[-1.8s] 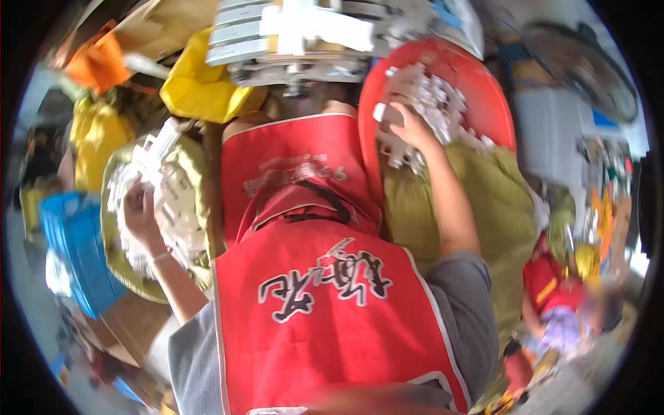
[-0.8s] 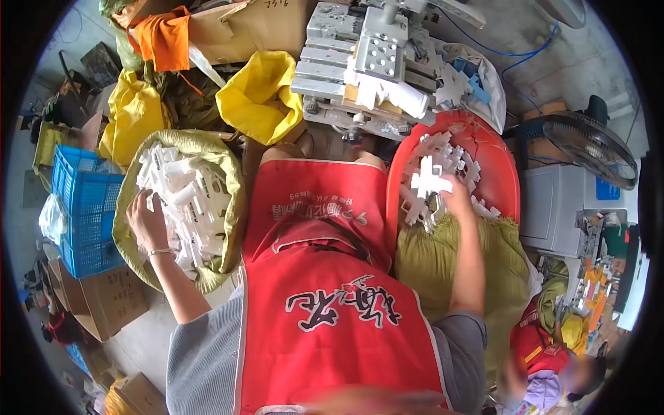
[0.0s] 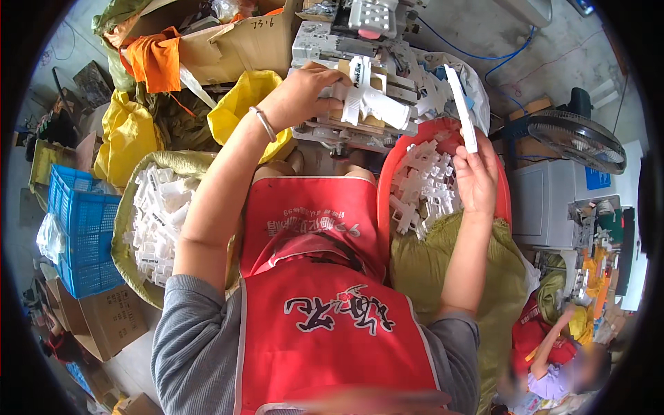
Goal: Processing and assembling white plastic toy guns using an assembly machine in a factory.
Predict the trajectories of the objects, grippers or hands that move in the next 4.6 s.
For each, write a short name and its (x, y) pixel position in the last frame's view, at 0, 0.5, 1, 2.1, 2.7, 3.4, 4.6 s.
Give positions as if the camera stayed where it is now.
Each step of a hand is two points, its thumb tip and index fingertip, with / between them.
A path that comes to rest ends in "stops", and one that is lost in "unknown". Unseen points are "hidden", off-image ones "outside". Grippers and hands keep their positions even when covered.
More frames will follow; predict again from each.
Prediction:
white plastic toy gun: (365, 99) (258, 97) (170, 167) hidden hidden hidden hidden
white plastic toy gun: (462, 109) (371, 97) (362, 100) (362, 100) (362, 100) (309, 70) (142, 215)
white plastic toy gun: hidden hidden hidden hidden (437, 203) (406, 96) (366, 103)
left hand: (340, 104)/(346, 79) (234, 122)/(226, 111) (156, 198)/(150, 192) (173, 201)/(173, 197) (231, 153)/(231, 146) (278, 92)/(273, 72) (141, 240)/(133, 235)
right hand: (472, 152)/(473, 128) (398, 122)/(400, 101) (424, 156)/(425, 150) (394, 196)/(397, 199) (443, 194)/(446, 187) (440, 120)/(436, 104) (427, 189)/(428, 175)

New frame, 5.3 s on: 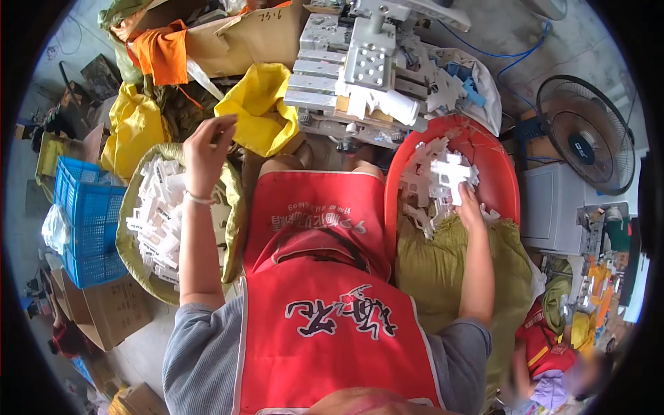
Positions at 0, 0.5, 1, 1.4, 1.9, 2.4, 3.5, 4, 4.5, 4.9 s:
white plastic toy gun: (376, 101) (374, 91) (248, 107) (221, 141) (157, 202) hidden hidden hidden hidden hidden
white plastic toy gun: (453, 174) (486, 140) (374, 84) (373, 88) (373, 88) (373, 88) (375, 91) (329, 62) (220, 111) (197, 123)
white plastic toy gun: hidden hidden hidden hidden hidden (443, 167) (454, 132) (408, 78) (369, 81) (364, 83)
left hand: (231, 128)/(232, 119) (343, 93)/(346, 72) (221, 135)/(216, 122) (197, 169)/(194, 159) (170, 220)/(163, 210) (196, 194)/(195, 185) (345, 92)/(348, 71) (298, 80)/(294, 65) (200, 140)/(198, 139) (182, 154)/(179, 156)
right hand: (461, 183)/(454, 183) (491, 164)/(485, 147) (399, 112)/(394, 80) (415, 114)/(422, 82) (414, 154)/(421, 142) (476, 162)/(473, 156) (458, 164)/(466, 142) (418, 111)/(429, 84) (392, 111)/(383, 82) (401, 99)/(374, 74)

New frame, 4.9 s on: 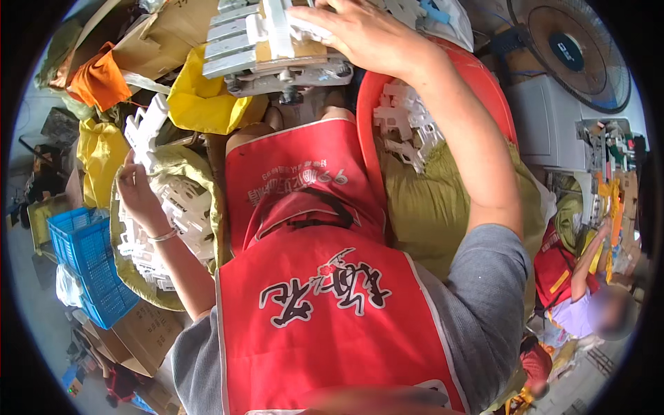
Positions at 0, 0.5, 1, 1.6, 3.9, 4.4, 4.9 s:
white plastic toy gun: (145, 130) (130, 173) (135, 229) hidden hidden hidden hidden
white plastic toy gun: (282, 25) (299, 30) (299, 30) (299, 30) (131, 230) hidden hidden
white plastic toy gun: hidden hidden hidden (347, 155) (304, 29) stops
white plastic toy gun: hidden hidden hidden hidden hidden (425, 104) (348, 140)
left hand: (139, 165)/(137, 168) (128, 207)/(127, 206) (145, 247)/(139, 243) (299, 172)/(298, 141) (143, 236)/(136, 231) (168, 188)/(166, 183) (318, 159)/(319, 135)
right hand: (333, 28)/(295, 13) (409, 52)/(401, 38) (435, 123)/(429, 114) (391, 133)/(374, 121) (395, 111)/(404, 112) (436, 102)/(439, 84) (357, 127)/(361, 92)

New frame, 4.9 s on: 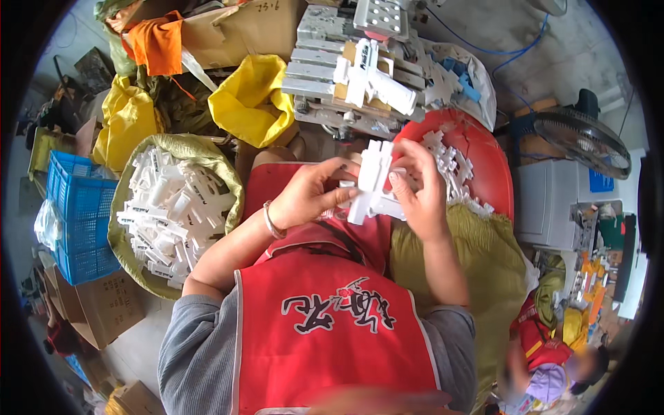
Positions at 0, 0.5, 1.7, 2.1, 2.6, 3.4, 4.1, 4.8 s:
white plastic toy gun: (373, 81) (373, 81) (272, 89) (261, 95) hidden hidden hidden hidden
white plastic toy gun: (371, 185) (378, 149) (361, 72) (365, 78) stops
white plastic toy gun: hidden hidden hidden hidden hidden (431, 155) (329, 210) (466, 132)
left hand: (354, 192)/(360, 173) (351, 128)/(357, 122) (242, 116)/(241, 102) (231, 123)/(230, 109) (152, 197)/(149, 187) (195, 188)/(196, 180) (306, 194)/(308, 186) (337, 86)/(339, 59)
right hand: (394, 175)/(404, 147) (396, 181)/(412, 152) (390, 101)/(383, 73) (400, 102)/(400, 71) (407, 174)/(407, 165) (451, 157)/(444, 157) (367, 210)/(345, 184) (485, 166)/(466, 146)

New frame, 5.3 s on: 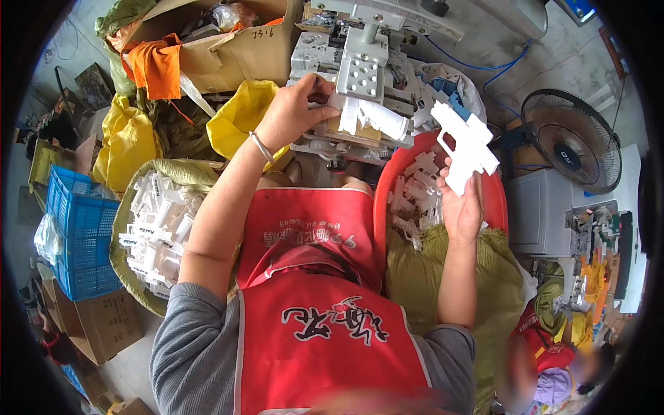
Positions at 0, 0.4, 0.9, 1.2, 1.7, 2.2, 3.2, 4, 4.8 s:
white plastic toy gun: (363, 112) (363, 114) (310, 109) (254, 138) (136, 213) hidden hidden hidden hidden
white plastic toy gun: (466, 145) (462, 141) (392, 106) (361, 106) (357, 109) (357, 109) (357, 109) (315, 101) (205, 174)
white plastic toy gun: hidden hidden hidden hidden hidden hidden (387, 165) (394, 110) (365, 112)
left hand: (333, 113)/(324, 90) (335, 113)/(332, 80) (282, 127)/(270, 103) (228, 162)/(215, 145) (124, 241)/(115, 233) (170, 197)/(171, 189) (332, 178)/(332, 162) (285, 119)/(278, 103) (193, 205)/(179, 187)
right hand: (476, 177)/(463, 157) (471, 174)/(461, 152) (408, 140)/(414, 113) (388, 134)/(385, 104) (415, 193)/(417, 184) (418, 189)/(418, 182) (392, 201)/(414, 174) (414, 140)/(414, 119) (441, 160)/(438, 148)

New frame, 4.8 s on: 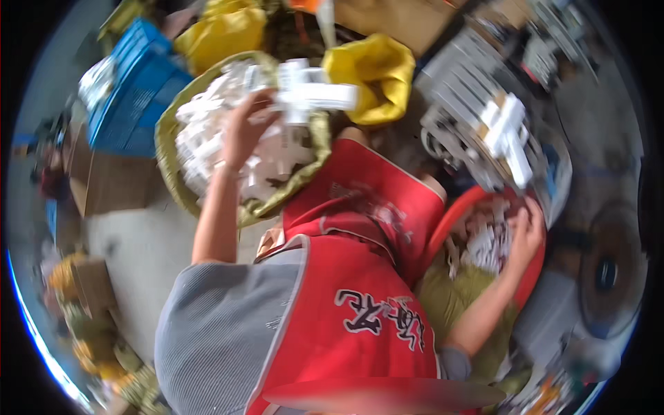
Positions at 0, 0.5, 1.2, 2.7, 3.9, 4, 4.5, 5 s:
white plastic toy gun: (508, 135) (508, 135) (508, 135) (386, 66) hidden hidden hidden hidden
green woven sack of toy guns: (243, 138) (243, 138) (243, 138) (243, 138) (224, 150) (221, 137) (237, 146) (235, 136)
left hand: (277, 117)/(272, 92) (226, 111)/(228, 102) (305, 135)/(306, 130) (340, 79)/(335, 67) (127, 185)/(129, 179) (122, 175)/(126, 170) (138, 189)/(138, 185) (173, 109)/(172, 102)
right hand: (522, 211)/(525, 199) (480, 230)/(495, 228) (457, 211)/(465, 212) (501, 158)/(510, 134) (351, 98)/(341, 98) (343, 68)/(336, 70) (335, 130)/(340, 138) (460, 207)/(454, 205)

